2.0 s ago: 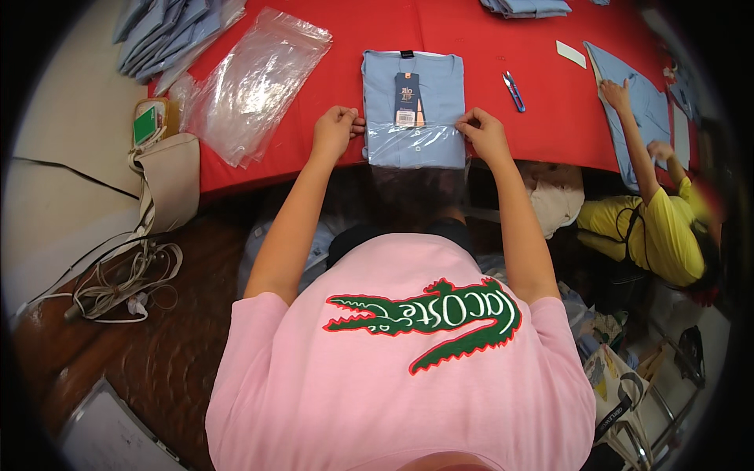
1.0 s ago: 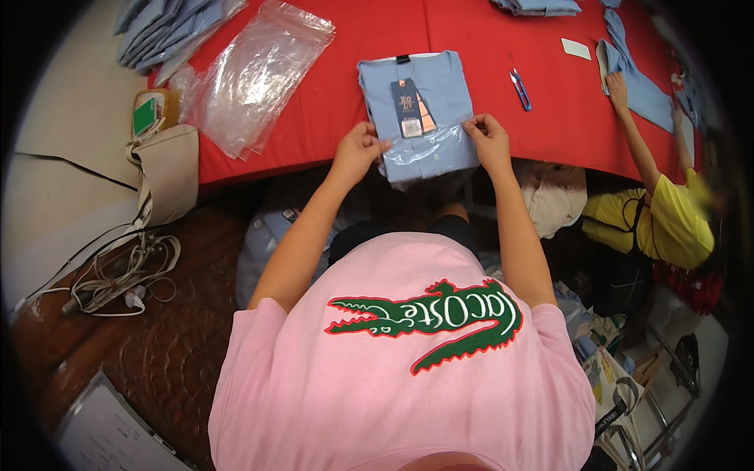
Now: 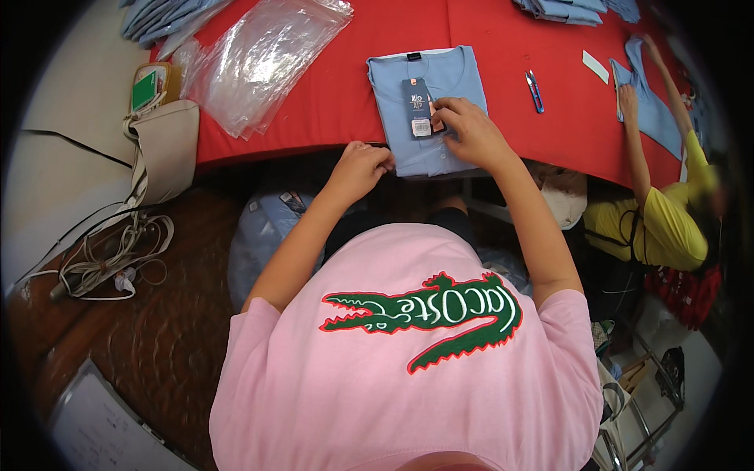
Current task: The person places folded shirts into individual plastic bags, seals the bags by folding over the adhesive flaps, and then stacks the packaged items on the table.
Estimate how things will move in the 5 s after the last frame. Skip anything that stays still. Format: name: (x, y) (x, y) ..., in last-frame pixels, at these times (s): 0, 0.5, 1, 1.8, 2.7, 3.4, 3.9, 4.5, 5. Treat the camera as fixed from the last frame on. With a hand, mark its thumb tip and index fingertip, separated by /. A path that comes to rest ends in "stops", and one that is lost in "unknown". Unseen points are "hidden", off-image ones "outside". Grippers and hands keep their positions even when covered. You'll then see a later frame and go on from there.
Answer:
folded light blue shirt with navy and orange tags: (429, 111) (430, 112) (433, 108) (434, 109) (426, 117) (427, 116) (424, 102) (420, 75) (419, 69)
clear plastic bag: (437, 159) (443, 163) (445, 153) (448, 138) (430, 140) (428, 126) (427, 103) (420, 84) (419, 74)
left hand: (387, 166)/(387, 162) (387, 136)/(387, 131) (396, 120)/(390, 120) (384, 121)/(380, 121) (378, 106)/(374, 104) (379, 96)/(373, 97) (369, 53)/(365, 54) (368, 44)/(364, 39) (383, 40)/(374, 42)
right hand: (450, 135)/(442, 121) (471, 133)/(468, 116) (471, 117)/(470, 115) (463, 94)/(467, 81) (463, 146)/(471, 139) (468, 134)/(475, 129) (464, 69)/(469, 72) (424, 51)/(413, 30) (426, 57)/(417, 43)

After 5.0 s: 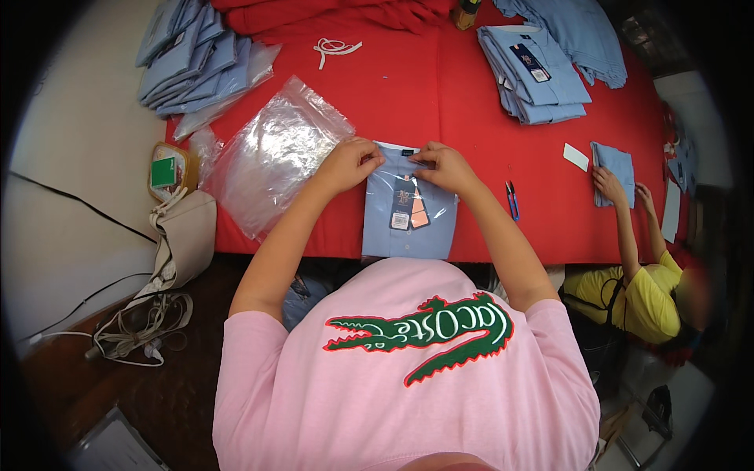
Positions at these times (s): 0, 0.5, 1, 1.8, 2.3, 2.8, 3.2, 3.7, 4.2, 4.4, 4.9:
folded light blue shirt with navy and orange tags: (410, 203) (410, 204) (411, 205) (409, 209) (458, 94) (431, 163) (428, 162) (428, 162) (428, 162) (428, 162) (419, 157)
clear plastic bag: (409, 212) (408, 210) (408, 205) (409, 200) (475, 99) (437, 184) (441, 184) (441, 184) (431, 189) (433, 179) (420, 157)
left hand: (381, 162)/(373, 163) (377, 165)/(370, 166) (379, 142)/(371, 149) (375, 135)/(369, 144) (399, 72)/(389, 69) (391, 225)/(388, 207) (446, 157)/(450, 134) (446, 162)/(453, 138) (424, 254)/(431, 213) (406, 240)/(405, 219) (389, 177)/(384, 173)
right hand: (419, 174)/(412, 159) (416, 174)/(408, 159) (423, 167)/(412, 160) (440, 153)/(443, 148) (534, 103)/(530, 91) (460, 240)/(450, 227) (458, 258)/(450, 248) (461, 251)/(454, 241) (460, 249)/(455, 244) (458, 225)/(455, 217) (449, 160)/(446, 157)

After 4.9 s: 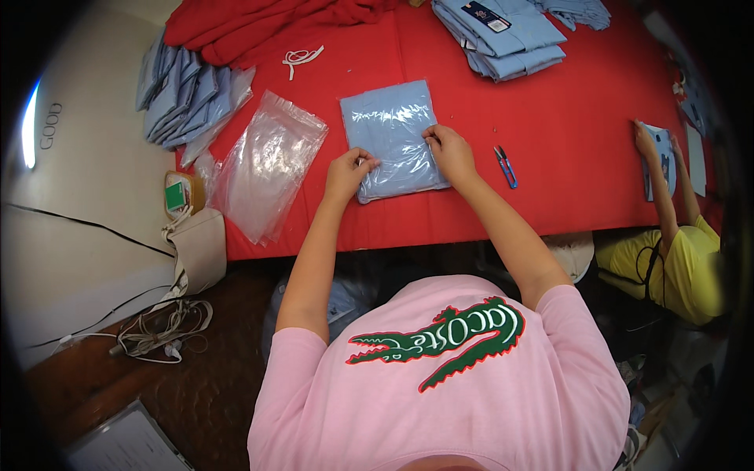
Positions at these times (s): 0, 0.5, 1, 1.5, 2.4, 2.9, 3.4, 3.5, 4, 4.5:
folded light blue shirt with navy and orange tags: (395, 140) (393, 141) (392, 141) (391, 143) (388, 140) (388, 140) (377, 140) (371, 158) (319, 139) (145, 62)
clear plastic bag: (395, 140) (394, 146) (392, 144) (391, 143) (388, 140) (388, 140) (377, 140) (371, 158) (319, 139) (145, 62)
left hand: (374, 167)/(369, 163) (366, 231)/(368, 227) (351, 186)/(357, 184) (355, 177)/(351, 173) (404, 161)/(395, 132) (387, 157)/(383, 127) (346, 186)/(371, 151) (349, 202)/(363, 162) (280, 181)/(287, 164) (112, 92)/(112, 94)
right hand: (429, 138)/(427, 135) (443, 189)/(441, 165) (445, 175)/(441, 176) (438, 157)/(448, 161) (408, 184)/(413, 147) (410, 188)/(398, 151) (410, 164)/(403, 160) (415, 160)/(406, 154) (403, 107)/(405, 105) (351, 157)/(356, 153)

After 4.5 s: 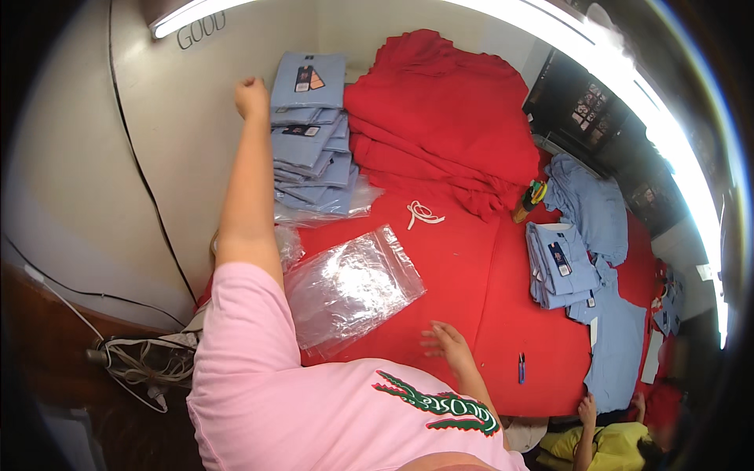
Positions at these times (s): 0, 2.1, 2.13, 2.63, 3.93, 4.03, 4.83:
clear plastic bag: hidden (432, 323) (432, 323) (406, 246) (542, 372) (538, 374) (631, 392)
left hand: (264, 81)/(258, 81) outside outside (387, 254)/(377, 233) (464, 313)/(472, 330) (455, 309)/(465, 324) (536, 361)/(536, 349)
right hand: (436, 328)/(431, 322) (440, 380)/(449, 365) (439, 367)/(452, 348) (458, 252)/(458, 252) (449, 400)/(450, 381) (454, 403)/(455, 384) (535, 358)/(536, 344)

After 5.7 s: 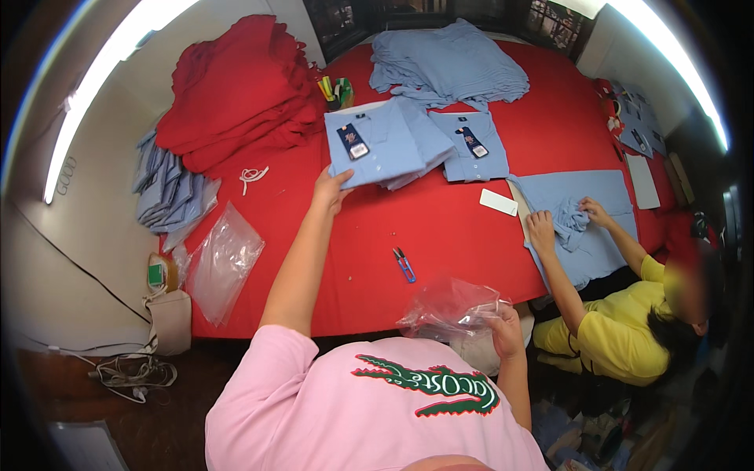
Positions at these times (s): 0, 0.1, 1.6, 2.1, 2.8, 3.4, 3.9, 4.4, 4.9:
folded light blue shirt with chest pocket: (373, 144) (337, 192) (296, 291) (296, 291) (296, 291) (311, 307) (318, 302) stops
clear plastic bag: (454, 311) (412, 305) (204, 351) (209, 365) (225, 358) (224, 362) (232, 372) (250, 377) (233, 373)
left hand: (350, 172)/(342, 161) (312, 225)/(305, 212) (290, 342)/(289, 343) (293, 345)/(294, 351) (293, 334)/(292, 330) (292, 347)/(291, 341) (298, 372)/(293, 371) (299, 382)/(296, 382) (310, 363)/(307, 362)
right hand: (484, 319)/(478, 314) (469, 300)/(468, 295) (343, 320)/(344, 315) (338, 337)/(344, 348) (345, 296)/(351, 298) (358, 323)/(364, 327) (345, 353)/(350, 354) (353, 370)/(362, 368) (358, 340)/(359, 338)

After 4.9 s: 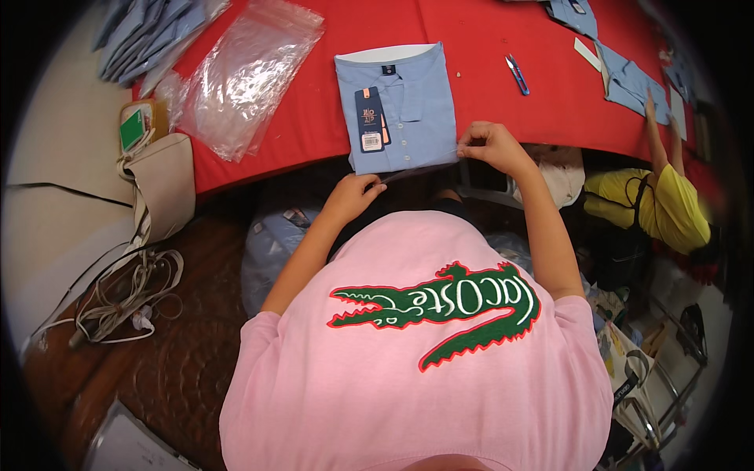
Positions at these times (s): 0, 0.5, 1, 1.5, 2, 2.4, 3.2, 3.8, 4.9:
folded light blue shirt with chest pocket: (397, 110) (397, 110) (397, 110) (397, 110) (397, 110) (397, 110) (402, 93) (401, 97) (400, 107)
clear plastic bag: (415, 183) (406, 170) (407, 152) (415, 177) (421, 178) (417, 167) (403, 150) (404, 145) (405, 143)
left hand: (383, 189)/(375, 189) (345, 158)/(344, 155) (355, 130)/(348, 128) (368, 166)/(360, 165) (383, 188)/(376, 181) (373, 172)/(369, 172) (345, 128)/(351, 132) (355, 123)/(350, 120) (358, 122)/(353, 119)
right hand: (463, 152)/(463, 150) (449, 137)/(451, 132) (455, 114)/(459, 110) (463, 172)/(468, 172) (475, 163)/(476, 160) (460, 129)/(462, 126) (442, 122)/(450, 122) (421, 81)/(426, 57) (452, 130)/(453, 119)

